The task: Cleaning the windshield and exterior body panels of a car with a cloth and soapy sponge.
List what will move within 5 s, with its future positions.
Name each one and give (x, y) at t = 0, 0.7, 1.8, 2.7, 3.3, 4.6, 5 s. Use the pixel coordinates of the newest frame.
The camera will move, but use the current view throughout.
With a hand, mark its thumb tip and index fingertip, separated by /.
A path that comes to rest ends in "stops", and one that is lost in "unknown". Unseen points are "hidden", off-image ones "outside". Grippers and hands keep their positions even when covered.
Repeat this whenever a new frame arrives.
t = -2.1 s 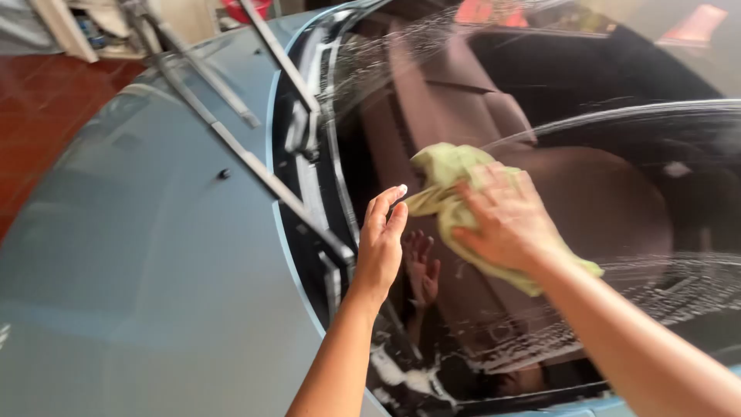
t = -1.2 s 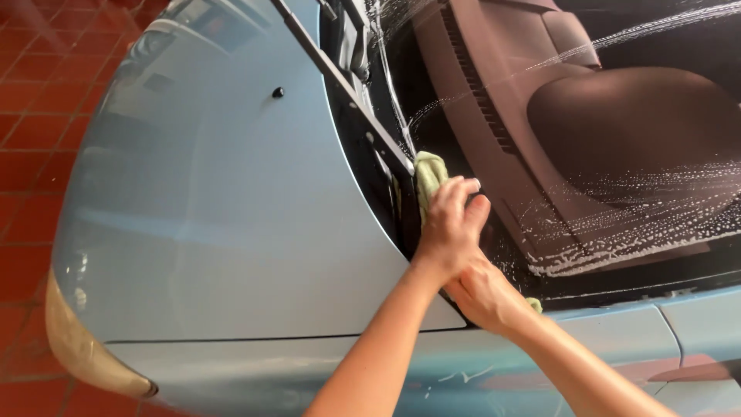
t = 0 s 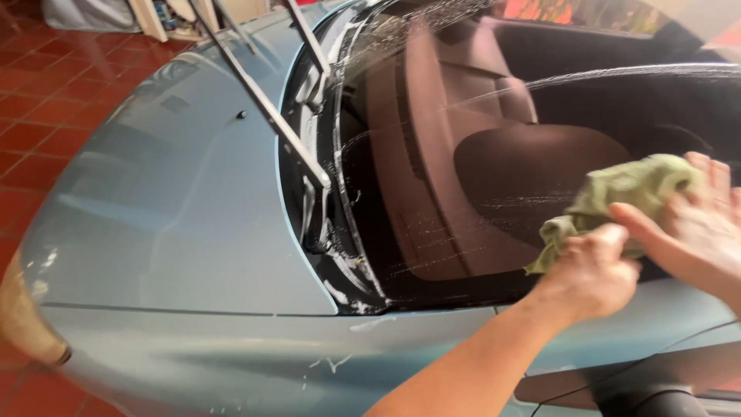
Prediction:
light green cloth: (619, 199) (351, 241) (59, 288) outside outside outside outside
left hand: (638, 265)/(633, 228) (311, 228)/(310, 220) (7, 290)/(27, 265) outside outside outside outside/(206, 0)
right hand: (623, 223)/(631, 199) (335, 282)/(324, 265) (79, 254)/(84, 236) outside outside outside outside

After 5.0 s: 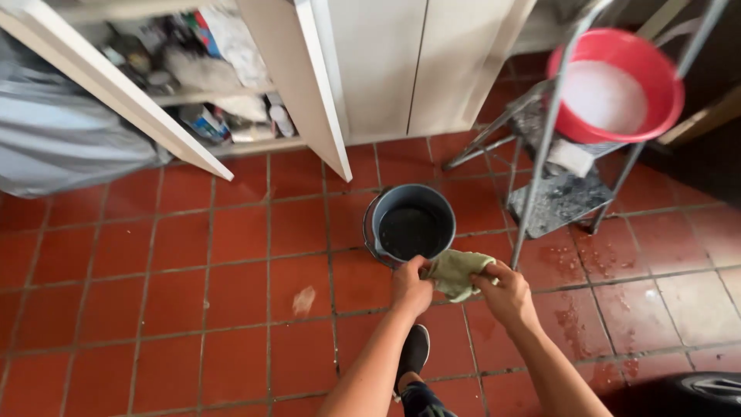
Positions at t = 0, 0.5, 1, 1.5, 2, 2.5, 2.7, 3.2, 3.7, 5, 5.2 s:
light green cloth: (456, 273) (416, 224) (416, 246) (414, 239) (412, 219) (401, 234) (402, 228) (430, 215) (458, 222) (437, 196) (435, 193)
left hand: (435, 279)/(433, 266) (401, 226)/(401, 216) (401, 266)/(407, 251) (406, 260)/(406, 246) (395, 230)/(401, 223) (393, 258)/(398, 242) (410, 253)/(408, 227) (430, 228)/(432, 223) (430, 205)/(430, 192) (442, 182)/(444, 185) (442, 177)/(449, 175)
right hand: (474, 277)/(475, 271) (433, 233)/(435, 231) (415, 272)/(415, 263) (415, 247)/(412, 242) (424, 231)/(425, 224) (405, 265)/(405, 266) (411, 247)/(406, 242) (450, 217)/(442, 212) (491, 243)/(490, 241) (483, 190)/(455, 192) (461, 181)/(425, 187)

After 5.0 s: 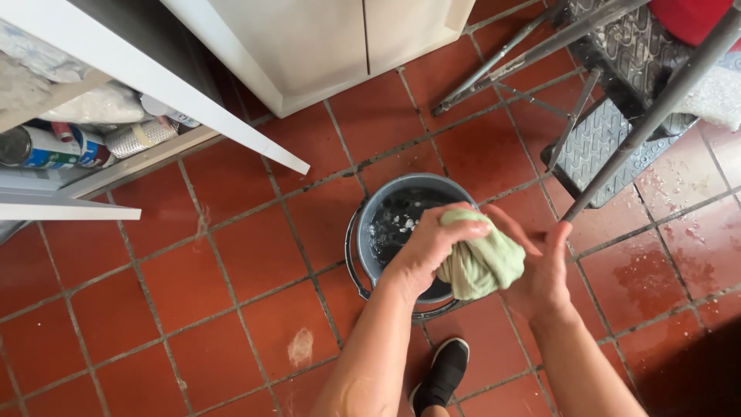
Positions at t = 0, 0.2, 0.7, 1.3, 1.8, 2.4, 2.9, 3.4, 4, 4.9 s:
light green cloth: (479, 257) (475, 256) (474, 237) (470, 238) (512, 239) (537, 174) (547, 121) (718, 257) hidden hidden
left hand: (484, 228)/(485, 227) (486, 224)/(496, 211) (487, 207)/(479, 218) (495, 205)/(478, 217) (536, 212)/(534, 200) (606, 158)/(560, 167) (617, 83)/(570, 118) outside unknown
right hand: (567, 223)/(494, 209) (532, 233)/(444, 227) (435, 276)/(431, 249) (445, 263)/(446, 243) (578, 235)/(465, 255) (456, 266)/(462, 242) (432, 212)/(440, 182) (562, 292)/(612, 198) unknown

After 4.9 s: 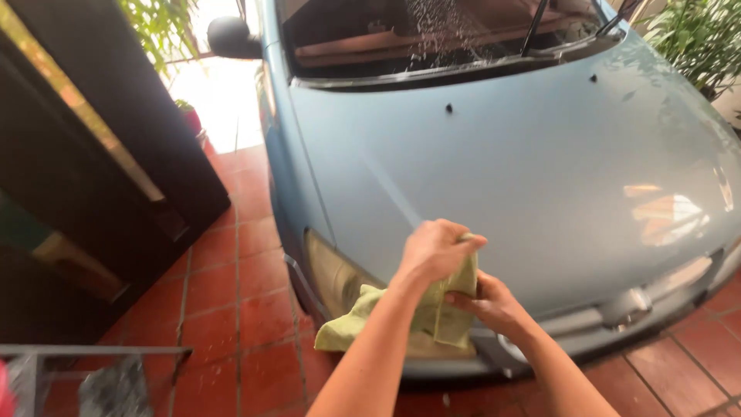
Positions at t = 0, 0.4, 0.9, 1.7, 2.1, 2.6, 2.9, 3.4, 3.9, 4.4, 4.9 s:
light green cloth: (434, 307) (494, 249) (541, 221) (651, 203) (690, 177) (678, 122) (658, 102) (615, 67) (590, 38) (567, 6) outside
left hand: (482, 239)/(469, 244) (482, 253)/(482, 224) (551, 227)/(536, 191) (676, 201)/(664, 175) (718, 179)/(703, 154) (705, 121)/(681, 98) (677, 96)/(653, 76) (630, 51)/(612, 37) (595, 25)/(577, 20) outside outside
right hand: (449, 297)/(446, 277) (487, 248)/(489, 221) (549, 226)/(555, 207) (665, 208)/(667, 196) (700, 193)/(701, 180) (684, 134)/(679, 121) (663, 104)/(656, 91) (613, 59)/(612, 49) (586, 24)/(582, 12) outside outside

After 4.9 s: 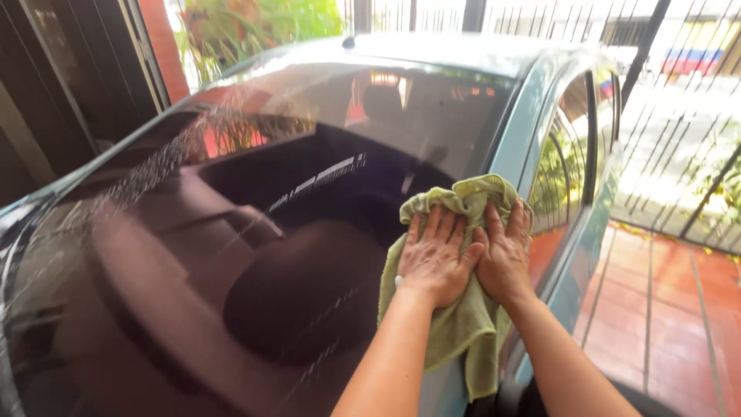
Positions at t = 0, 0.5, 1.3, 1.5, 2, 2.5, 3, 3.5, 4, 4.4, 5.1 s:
light green cloth: (454, 278) (493, 169) (419, 153) (357, 186) (270, 258) (206, 356) (282, 235) (422, 182) (391, 264) outside outside
left hand: (480, 244)/(461, 211) (524, 127)/(492, 113) (407, 123)/(366, 120) (337, 160)/(296, 158) (244, 240)/(206, 240) (163, 354)/(122, 356) (257, 257)/(253, 221) (446, 255)/(419, 228) (333, 310)/(293, 287) outside/(179, 412) outside
right hand: (479, 228)/(493, 198) (509, 129)/(528, 107) (382, 130)/(381, 102) (317, 164)/(313, 136) (225, 244)/(215, 212) (148, 350)/(131, 333) (308, 188)/(308, 190) (419, 180)/(427, 138) (385, 292)/(356, 226) outside outside

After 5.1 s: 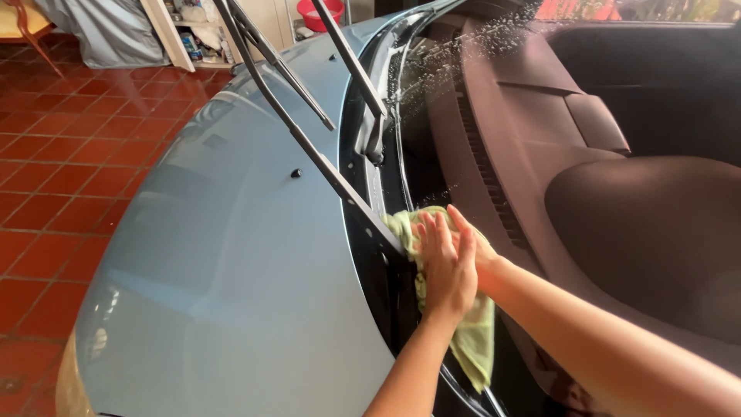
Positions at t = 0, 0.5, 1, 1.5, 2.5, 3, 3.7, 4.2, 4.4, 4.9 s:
light green cloth: (446, 284) (388, 203) (387, 197) (411, 240) (508, 226) (481, 206) outside outside outside outside
left hand: (467, 227)/(435, 212) (437, 197)/(409, 182) (432, 210)/(403, 196) (464, 257)/(428, 235) (511, 314)/(467, 268) (528, 266)/(491, 226) outside/(694, 207) outside/(728, 171) outside outside/(685, 97)
right hand: (423, 283)/(418, 243) (397, 222)/(386, 189) (401, 222)/(390, 194) (459, 228)/(416, 229) (488, 221)/(506, 169) (499, 215)/(504, 177) (731, 188)/(734, 147) outside outside outside

